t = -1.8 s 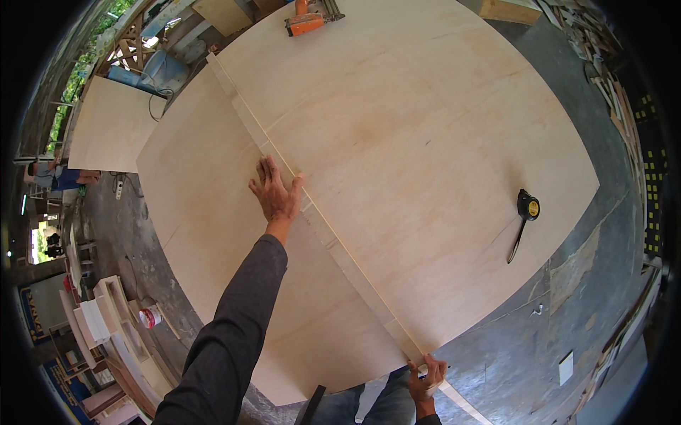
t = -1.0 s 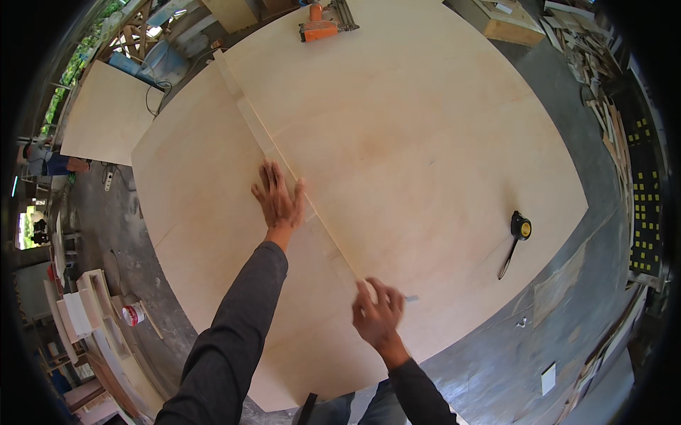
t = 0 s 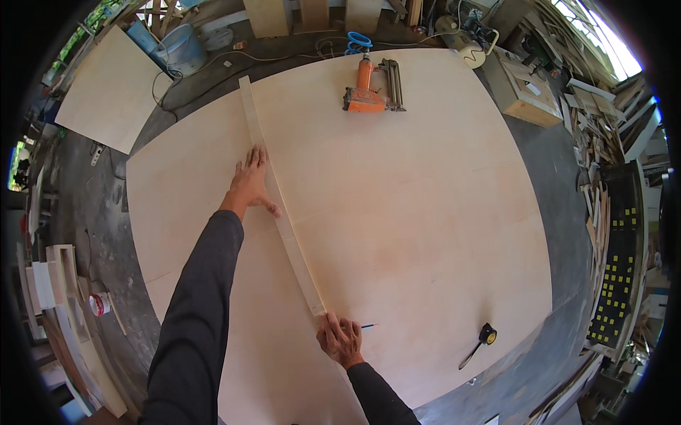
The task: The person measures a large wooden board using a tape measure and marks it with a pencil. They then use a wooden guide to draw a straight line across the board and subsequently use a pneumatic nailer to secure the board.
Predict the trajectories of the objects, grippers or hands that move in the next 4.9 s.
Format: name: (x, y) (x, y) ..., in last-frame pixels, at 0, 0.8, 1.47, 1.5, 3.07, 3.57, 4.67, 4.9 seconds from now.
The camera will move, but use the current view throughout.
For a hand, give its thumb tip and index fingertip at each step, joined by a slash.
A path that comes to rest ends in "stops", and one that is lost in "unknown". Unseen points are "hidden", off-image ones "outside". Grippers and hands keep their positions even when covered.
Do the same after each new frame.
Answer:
long thin wooden strip: (309, 292) (299, 254) (298, 255) (298, 255) (316, 307) (319, 327) (339, 366) (339, 360)
blue pencil: (366, 326) (310, 111) (264, 84) (264, 84) (373, 411) (340, 386) (381, 373) (365, 360)
left hand: (273, 218)/(261, 147) (284, 221)/(267, 153) (282, 221)/(265, 153) (282, 221)/(265, 153) (265, 208)/(257, 141) (258, 192)/(253, 144) (327, 352)/(310, 304) (328, 352)/(311, 305)
right hand: (325, 327)/(324, 315) (318, 95)/(310, 101) (261, 84)/(265, 81) (260, 85)/(264, 82) (369, 406)/(375, 405) (335, 388)/(341, 391) (389, 375)/(382, 372) (371, 361)/(366, 356)

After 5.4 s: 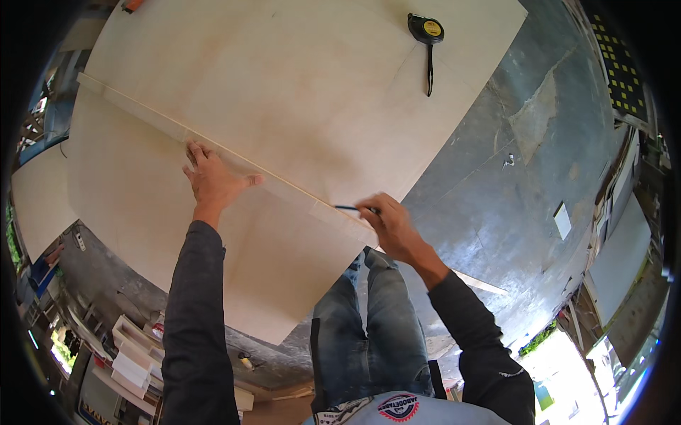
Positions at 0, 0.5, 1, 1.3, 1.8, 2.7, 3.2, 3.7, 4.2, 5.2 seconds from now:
long thin wooden strip: (293, 193) (305, 198) (301, 159) (331, 112) (426, 16) outside outside outside stops
blue pencil: (354, 208) (421, 254) (462, 246) (496, 244) (523, 165) (533, 47) (504, 3) hidden hidden hidden
left hand: (256, 180)/(201, 146) (260, 180)/(206, 146) (270, 227)/(228, 224) (313, 266)/(279, 260) (353, 185)/(314, 184) (358, 165)/(321, 173) (407, 113)/(364, 119) (415, 111)/(368, 118) (393, 153)/(364, 143) (440, 293)/(437, 290)
right hand: (363, 212)/(361, 207) (413, 256)/(416, 244) (422, 260)/(431, 250) (455, 252)/(468, 243) (500, 146)/(510, 132) (495, 37)/(502, 26) outside (467, 19)/(464, 4) (479, 202)/(477, 197) (498, 243)/(499, 231)

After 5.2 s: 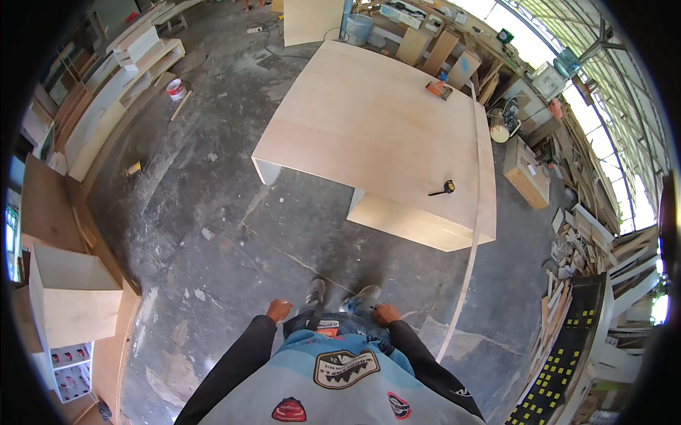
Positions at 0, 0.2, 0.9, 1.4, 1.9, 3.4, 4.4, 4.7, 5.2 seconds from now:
long thin wooden strip: (482, 197) (482, 197) (482, 197) (482, 197) (482, 197) (496, 227) (551, 299) (564, 321) (568, 347)
blue pencil: hidden (373, 312) (381, 377) (381, 355) (393, 360) (489, 340) (520, 394) (523, 405) (518, 424)
left hand: (294, 305)/(290, 306) (302, 302)/(298, 301) (315, 337)/(309, 335) (304, 335)/(304, 334) (331, 272)/(328, 271) (470, 232)/(463, 237) (563, 290)/(562, 289) (570, 315)/(570, 313) (563, 349)/(562, 349)
right hand: (371, 311)/(376, 311) (369, 316)/(374, 316) (379, 378)/(379, 378) (379, 359)/(379, 360) (389, 362)/(388, 360) (486, 337)/(484, 343) (518, 391)/(518, 394) (523, 402)/(521, 405) (518, 421)/(515, 423)

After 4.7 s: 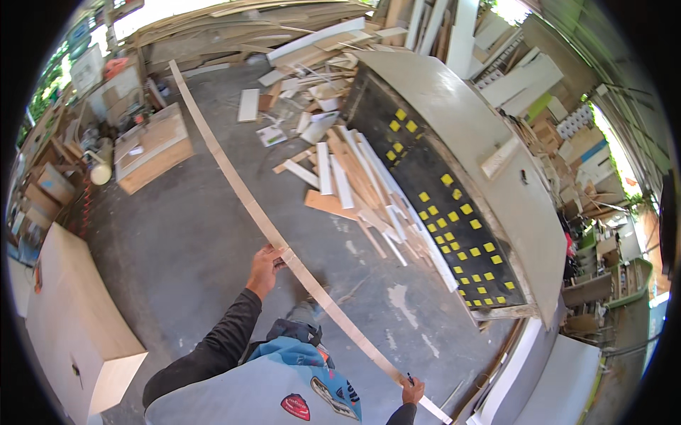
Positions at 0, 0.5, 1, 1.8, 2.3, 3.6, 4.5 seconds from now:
long thin wooden strip: (293, 262) (416, 214) (449, 223) (407, 169) hidden hidden hidden
blue pencil: (411, 379) (461, 358) (479, 294) hidden hidden hidden hidden
left hand: (281, 249)/(282, 243) (401, 226)/(402, 226) (432, 223)/(427, 223) (365, 296)/(367, 296) (316, 309)/(315, 310) (205, 299)/(209, 301) (71, 300)/(77, 320)
right hand: (403, 380)/(408, 381) (454, 359)/(455, 362) (477, 295)/(478, 299) (434, 255)/(433, 257) (389, 257)/(390, 260) (187, 184)/(193, 187) (61, 225)/(66, 225)

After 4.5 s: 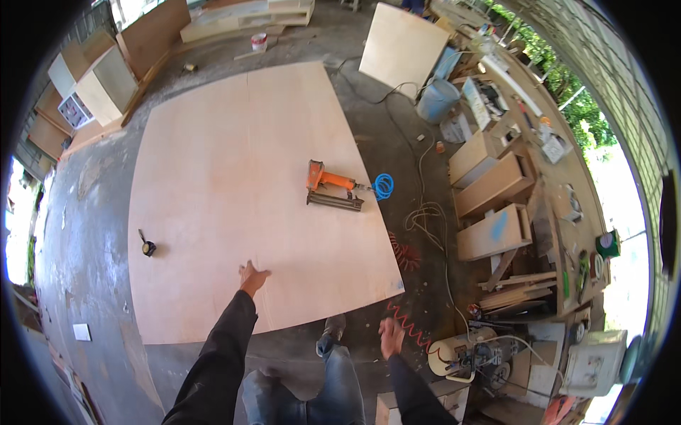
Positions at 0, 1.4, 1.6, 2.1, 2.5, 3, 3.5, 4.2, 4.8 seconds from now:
orange pneumatic nail gun: (332, 186) (385, 197) (382, 185) (370, 180) (369, 179) (366, 180) (365, 184) (342, 185) (340, 189)
left hand: (274, 272)/(250, 259) (314, 234)/(269, 212) stops
right hand: (390, 319)/(384, 328) (396, 226)/(391, 226) (393, 213)/(390, 214) (379, 210)/(379, 209) (379, 208)/(380, 209) (377, 211)/(378, 211) (374, 216)/(375, 216) (349, 219)/(353, 219) (346, 221)/(346, 218)

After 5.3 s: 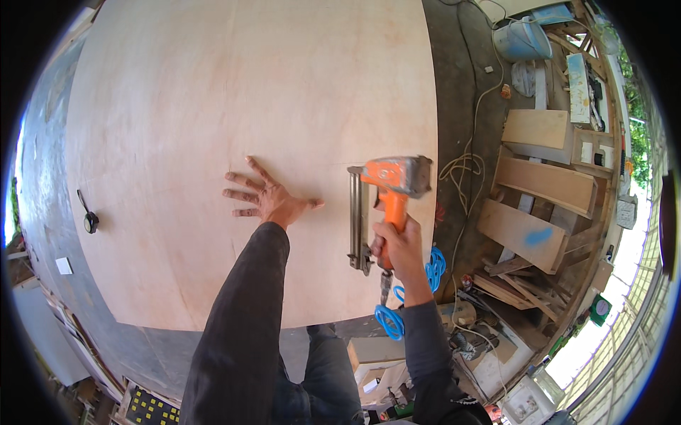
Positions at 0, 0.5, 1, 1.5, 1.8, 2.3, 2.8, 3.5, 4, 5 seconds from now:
orange pneumatic nail gun: (387, 202) (410, 382) (333, 328) (318, 209) (319, 203) (323, 202) (325, 202) (322, 203) (281, 205) (271, 206)
right hand: (377, 223)/(376, 206) (397, 395)/(404, 391) (317, 348)/(318, 355) (305, 226)/(312, 218) (307, 219)/(312, 213) (311, 219)/(316, 205) (312, 219)/(317, 206) (311, 220)/(316, 207) (270, 227)/(273, 211) (261, 227)/(264, 215)

